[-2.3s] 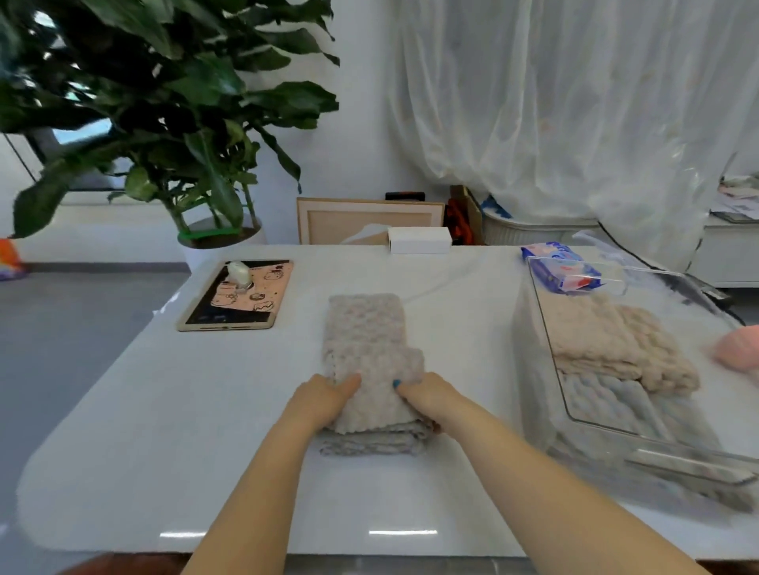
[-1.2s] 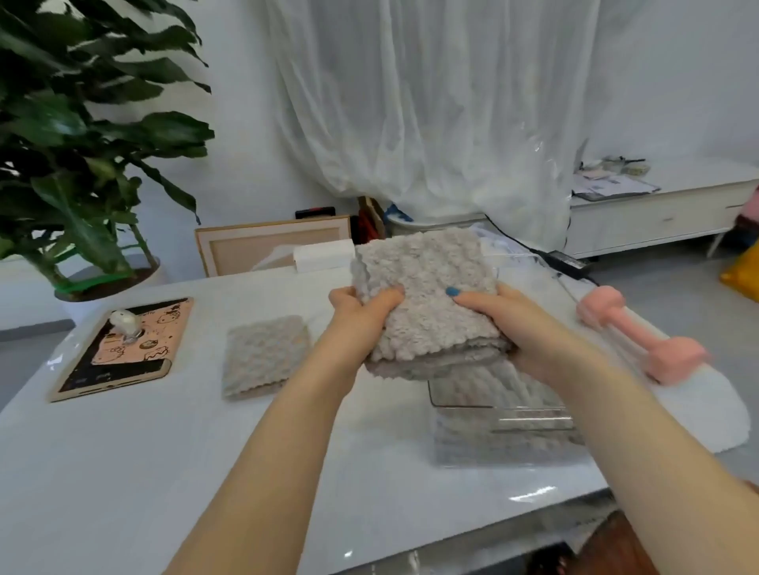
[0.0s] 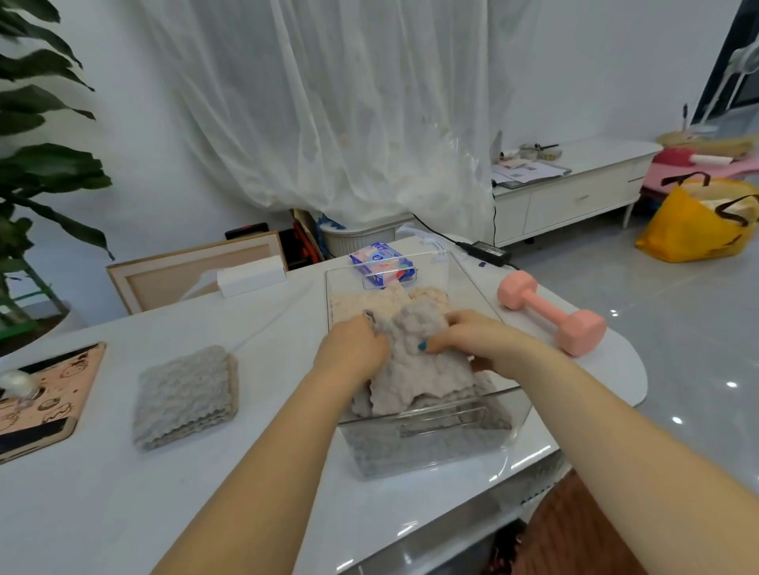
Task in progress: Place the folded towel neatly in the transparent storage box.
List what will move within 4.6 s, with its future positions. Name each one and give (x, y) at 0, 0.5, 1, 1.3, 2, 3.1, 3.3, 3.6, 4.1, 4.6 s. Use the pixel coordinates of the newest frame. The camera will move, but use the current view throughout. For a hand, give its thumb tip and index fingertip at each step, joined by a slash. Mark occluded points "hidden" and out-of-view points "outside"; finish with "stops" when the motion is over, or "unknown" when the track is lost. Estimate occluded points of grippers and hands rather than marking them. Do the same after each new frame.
folded gray towel: (415, 358) (473, 320) (470, 373) (473, 403) (450, 373) (450, 373) (450, 373) (450, 373) hidden hidden
folded gray towel: (184, 394) (184, 394) (184, 394) (184, 394) (184, 394) (178, 400) (187, 333) (391, 319) (486, 345) (471, 383)
left hand: (375, 331)/(370, 336) (452, 325)/(441, 323) (435, 371)/(454, 369) (425, 361)/(441, 353) (167, 416)/(170, 391) (173, 394)/(166, 415) (176, 334)/(201, 326) (371, 314)/(338, 297) (462, 369)/(448, 337) (384, 344)/(399, 328)
right hand: (420, 349)/(426, 339) (488, 307)/(497, 301) (489, 366)/(458, 359) (471, 387)/(455, 394) (233, 382)/(220, 384) (182, 383)/(191, 377) (217, 319)/(231, 302) (416, 310)/(423, 282) (497, 316)/(482, 296) (472, 386)/(454, 367)

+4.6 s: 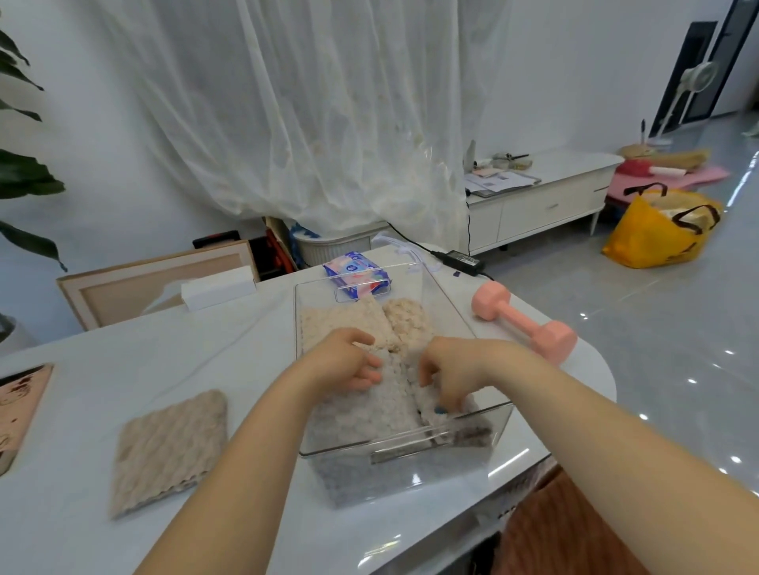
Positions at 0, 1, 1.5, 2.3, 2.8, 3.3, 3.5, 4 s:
folded gray towel: (445, 403) (449, 385) (451, 376) stops
folded beige towel: (170, 451) (170, 451) (169, 449) (348, 273) (373, 290) (354, 313) (354, 304) (344, 326)
left hand: (356, 363)/(371, 345) (183, 421)/(207, 403) (162, 457)/(133, 474) (327, 282)/(317, 264) (344, 291)/(348, 271) (328, 302)/(326, 293) (327, 303)/(330, 287) (379, 326)/(366, 309)
right hand: (446, 405)/(428, 384) (280, 347)/(269, 352) (189, 431)/(229, 419) (373, 268)/(382, 259) (400, 298)/(402, 283) (365, 303)/(357, 286) (368, 299)/(361, 279) (424, 316)/(434, 315)

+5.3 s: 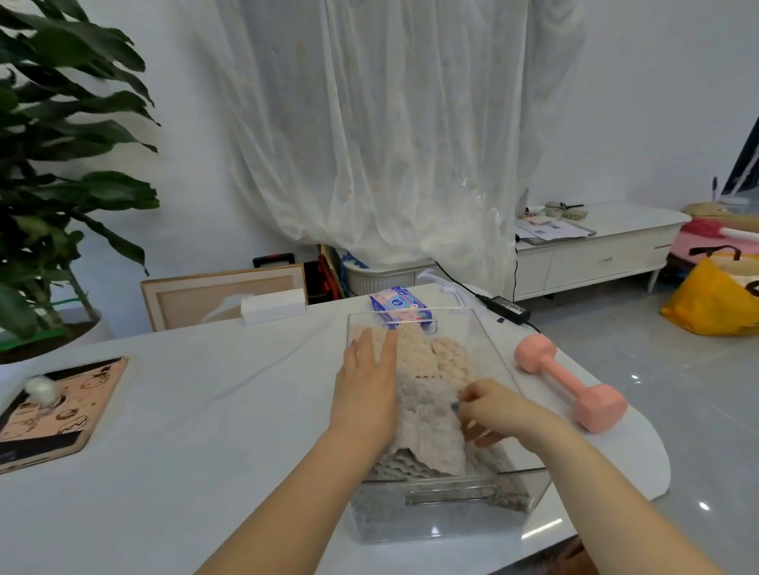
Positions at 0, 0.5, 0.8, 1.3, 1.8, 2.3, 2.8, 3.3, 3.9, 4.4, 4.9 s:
folded gray towel: (427, 427) (414, 433) stops
left hand: (392, 388)/(392, 322) (428, 473)/(424, 403) (428, 477)/(412, 404) (432, 480)/(419, 402) (450, 481)/(432, 407) (424, 340)/(417, 328) (428, 373)/(396, 336) (419, 352)/(404, 344) (402, 359)/(391, 343) (380, 337)/(374, 312) (350, 363)/(346, 348)
right hand: (461, 412)/(457, 412) (483, 472)/(457, 480) (485, 465)/(474, 460) (474, 472)/(452, 466) (470, 479)/(449, 464) (458, 342)/(447, 343) (434, 391)/(447, 345) (435, 386)/(449, 349) (401, 330)/(404, 335) (405, 344)/(418, 329) (386, 351)/(396, 337)

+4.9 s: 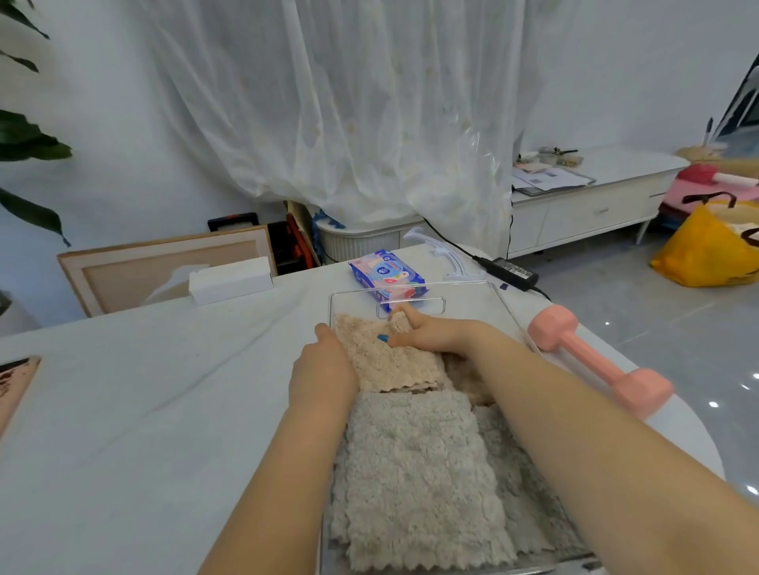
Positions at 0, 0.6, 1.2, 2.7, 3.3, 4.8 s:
left hand: (330, 361)/(324, 340) (359, 333)/(341, 317) (446, 385)/(433, 347) (429, 546)/(449, 430) (425, 537)/(428, 389) (364, 350)/(362, 332)
right hand: (377, 342)/(387, 318) (379, 362)/(374, 351) (468, 381)/(453, 339) (509, 457)/(478, 424) (476, 395)/(449, 343) (405, 362)/(410, 330)

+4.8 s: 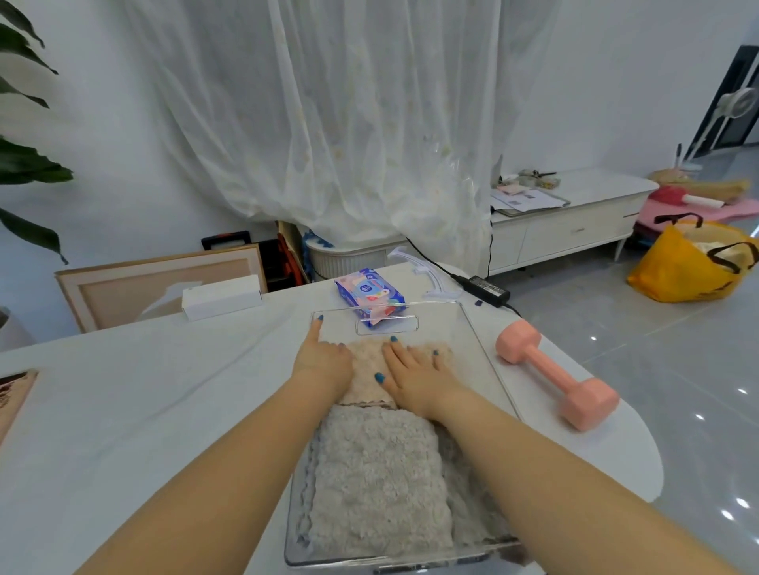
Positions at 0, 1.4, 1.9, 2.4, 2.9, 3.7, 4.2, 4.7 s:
folded gray towel: (472, 496) (472, 496) (472, 496) (472, 496) (472, 496) (472, 496) (472, 496) (388, 413)
folded gray towel: (377, 480) (375, 465) (387, 463) (376, 459) (376, 459) (376, 459) (376, 459) (255, 406)
folded beige towel: (366, 372) (366, 372) (366, 372) (366, 372) (366, 372) (366, 372) (366, 372) (263, 263)
transparent storage box: (406, 433) (406, 433) (406, 433) (406, 433) (406, 433) (406, 433) (390, 409) (303, 331)
left hand: (342, 363)/(341, 346) (328, 425)/(318, 416) (312, 449)/(328, 428) (377, 515)/(363, 419) (363, 431)/(349, 396) (296, 432)/(290, 408) (288, 400)/(283, 392) (165, 303)/(148, 325)
right hand: (379, 373)/(385, 344) (440, 477)/(438, 480) (460, 473)/(457, 484) (413, 501)/(394, 419) (476, 494)/(466, 458) (492, 437)/(492, 435) (481, 415)/(470, 401) (435, 331)/(427, 322)

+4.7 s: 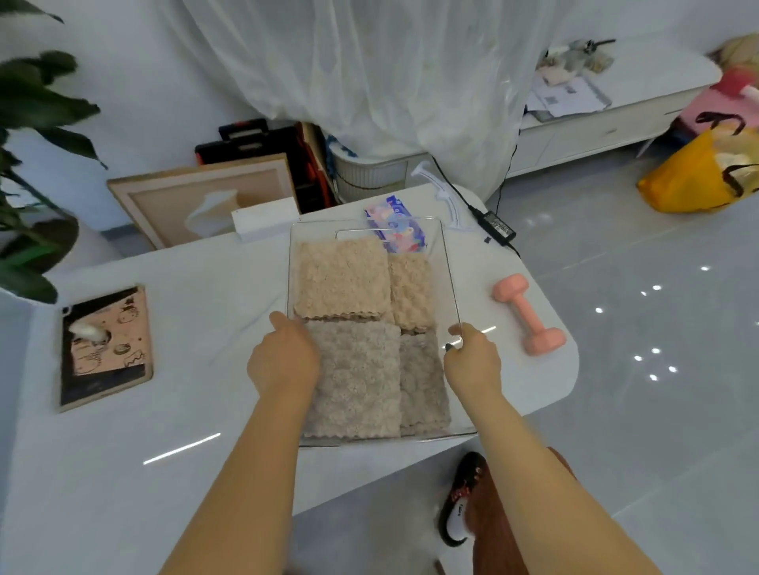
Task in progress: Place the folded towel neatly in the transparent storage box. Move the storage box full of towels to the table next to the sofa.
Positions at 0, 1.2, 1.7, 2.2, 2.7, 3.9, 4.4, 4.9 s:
folded gray towel: (422, 382) outside hidden hidden hidden hidden hidden hidden
folded gray towel: (353, 379) outside hidden hidden hidden hidden hidden hidden
folded beige towel: (343, 279) outside hidden hidden hidden hidden hidden hidden
right hand: (456, 347)/(451, 331) outside unknown

